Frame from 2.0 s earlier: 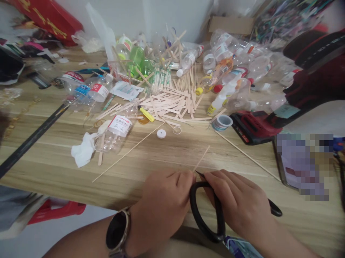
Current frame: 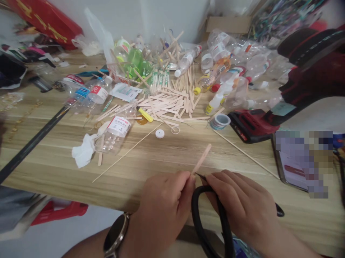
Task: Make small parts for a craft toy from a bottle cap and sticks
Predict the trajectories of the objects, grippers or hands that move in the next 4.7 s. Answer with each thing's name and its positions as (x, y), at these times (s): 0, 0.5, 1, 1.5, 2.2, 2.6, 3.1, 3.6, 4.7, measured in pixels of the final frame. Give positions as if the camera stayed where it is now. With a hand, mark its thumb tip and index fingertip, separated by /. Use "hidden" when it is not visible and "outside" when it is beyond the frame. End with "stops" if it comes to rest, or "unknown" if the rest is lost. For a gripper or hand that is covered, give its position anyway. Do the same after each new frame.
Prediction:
black scissors: (224, 211) (224, 212) (224, 190) (219, 186) (214, 186) (214, 206) (207, 184) (205, 175) (198, 169)
flat wooden craft stick: (195, 169) (195, 170) (198, 172) (197, 171) (195, 170) (194, 171) (196, 158) (192, 153) (167, 123)
left hand: (192, 176)/(189, 197) (192, 178)/(189, 198) (189, 188)/(193, 181) (188, 186)/(191, 178) (184, 185)/(188, 176) (182, 185)/(189, 181) (186, 170)/(186, 160) (183, 162)/(185, 160) unknown
right hand: (216, 183)/(203, 180) (217, 185)/(204, 182) (205, 180)/(205, 189) (199, 178)/(204, 194) (194, 176)/(200, 192) (199, 181)/(196, 183) (187, 162)/(202, 187) (196, 160)/(190, 162) (194, 155)/(187, 153)

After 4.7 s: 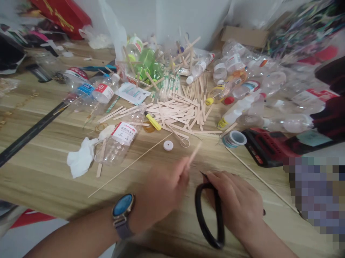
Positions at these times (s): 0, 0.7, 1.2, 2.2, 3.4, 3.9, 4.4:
black scissors: (218, 202) (235, 203) (224, 203) (235, 194) (225, 203) (221, 200) (218, 198)
flat wooden craft stick: hidden (199, 171) (200, 174) (206, 184) hidden (198, 171) (199, 172)
right hand: (212, 181)/(204, 178) (213, 189)/(212, 188) (216, 185)/(209, 187) (208, 184)/(211, 200) (213, 182)/(208, 188) (214, 181)/(206, 188) (209, 182)/(206, 188)

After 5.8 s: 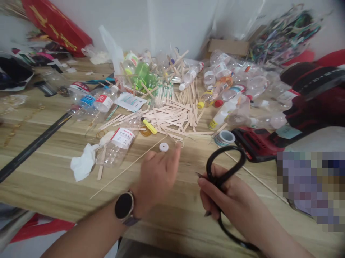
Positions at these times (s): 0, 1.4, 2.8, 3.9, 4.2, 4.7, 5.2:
black scissors: (224, 188) (210, 171) stops
flat wooden craft stick: (171, 137) (171, 137) (208, 175) (193, 170) (196, 181) (188, 180) (185, 182)
flat wooden craft stick: (178, 145) (217, 158) (207, 158) (205, 150) (203, 154) stops
thin bamboo skewer: (129, 166) (137, 156) (152, 211) (144, 214) hidden hidden hidden
left hand: (176, 159)/(182, 147) (166, 138)/(163, 141) (204, 173)/(207, 179) (197, 172)/(201, 173) (196, 178)/(195, 190) (190, 181)/(186, 191) (166, 189)/(182, 184)
right hand: (198, 174)/(205, 191) (217, 159)/(198, 163) (213, 173)/(200, 167) (213, 162)/(215, 172) (209, 159)/(214, 164) (218, 125)/(223, 123) (214, 121)/(221, 120)

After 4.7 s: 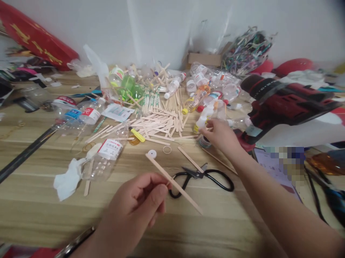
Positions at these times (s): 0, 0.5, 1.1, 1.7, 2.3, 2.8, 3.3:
flat wooden craft stick: (174, 183) (170, 186) (179, 183) (192, 202) (189, 193) stops
thin bamboo skewer: hidden hidden hidden (137, 234) (154, 209) (150, 212) (150, 213)
white glue bottle with nozzle: (203, 121) (203, 118) (212, 152) (217, 164) (214, 156) (208, 165) (206, 168)
left hand: (169, 183)/(168, 194) (145, 193)/(157, 186) (170, 184)/(172, 193) (191, 204)/(183, 205) (184, 189)/(180, 192) (186, 187)/(181, 192) (186, 186)/(180, 193)
right hand: (200, 129)/(205, 126) (195, 126)/(201, 124) (215, 154)/(211, 147) (224, 167)/(214, 151) (231, 171)/(213, 154) (226, 180)/(217, 162) (228, 189)/(213, 165)

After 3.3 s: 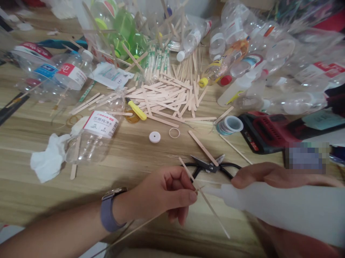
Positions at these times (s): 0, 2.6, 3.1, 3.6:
left hand: (203, 195)/(190, 195) (203, 189)/(189, 193) stops

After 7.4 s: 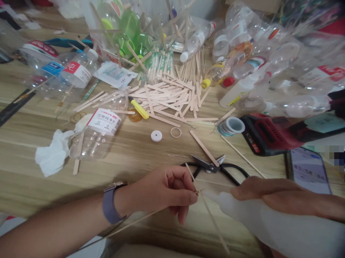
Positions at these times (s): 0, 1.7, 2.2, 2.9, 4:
thin bamboo skewer: (148, 216) (154, 223) stops
white glue bottle with nozzle: (283, 226) hidden hidden (286, 197) (286, 199)
left hand: (206, 199)/(190, 195) (209, 211)/(188, 202) (208, 211)/(189, 202) (210, 211)/(189, 202) (206, 206)/(190, 201)

